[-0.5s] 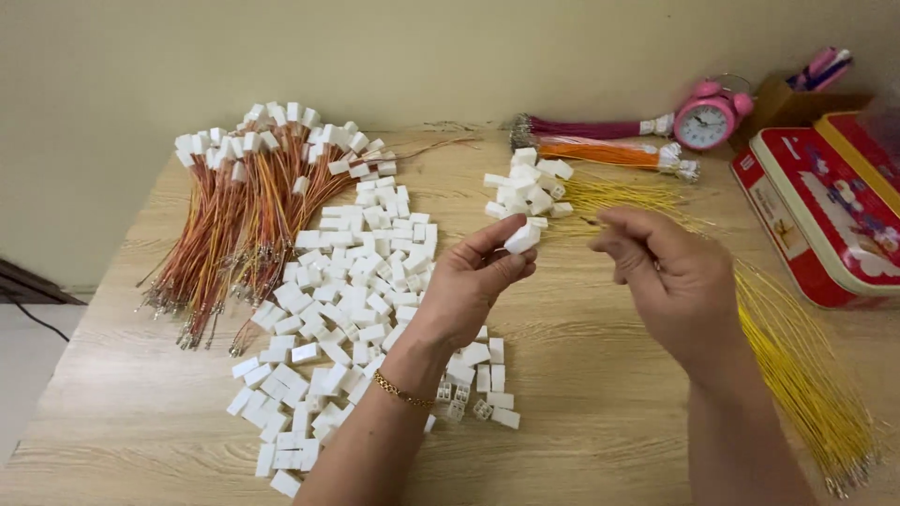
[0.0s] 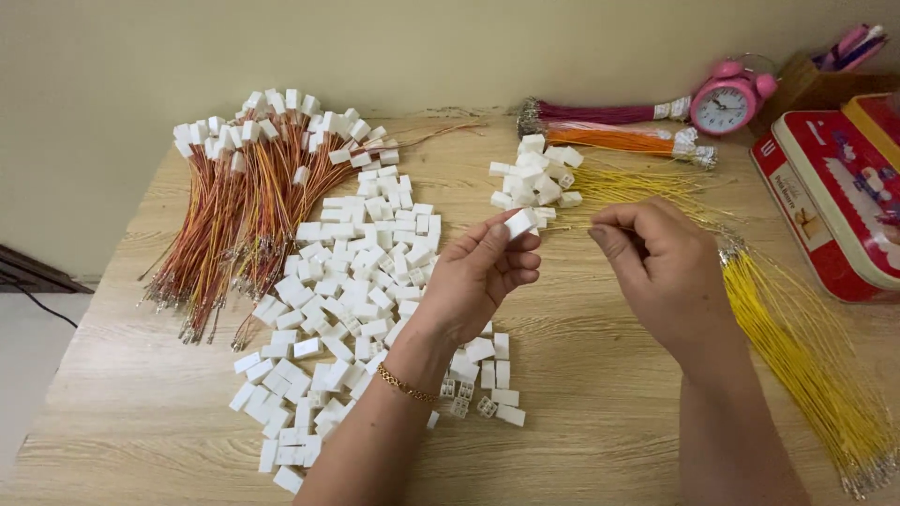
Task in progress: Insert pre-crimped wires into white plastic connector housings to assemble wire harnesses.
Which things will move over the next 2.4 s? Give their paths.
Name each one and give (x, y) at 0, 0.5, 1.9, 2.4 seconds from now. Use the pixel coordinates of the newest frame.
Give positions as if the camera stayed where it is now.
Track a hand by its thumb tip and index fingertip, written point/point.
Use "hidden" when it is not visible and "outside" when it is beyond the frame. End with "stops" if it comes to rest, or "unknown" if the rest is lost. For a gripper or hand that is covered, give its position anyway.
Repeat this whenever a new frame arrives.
white plastic connector housing: (520, 224) (529, 239) (542, 255) (534, 253)
yellow crimped wire: (619, 229) (612, 236) (597, 256) (589, 252)
left hand: (500, 227)/(523, 214) (507, 236)/(529, 224) (522, 248)/(539, 235) (512, 245)/(529, 233)
right hand: (594, 233)/(595, 221) (591, 239)/(593, 232) (579, 252)/(587, 258) (568, 250)/(568, 258)

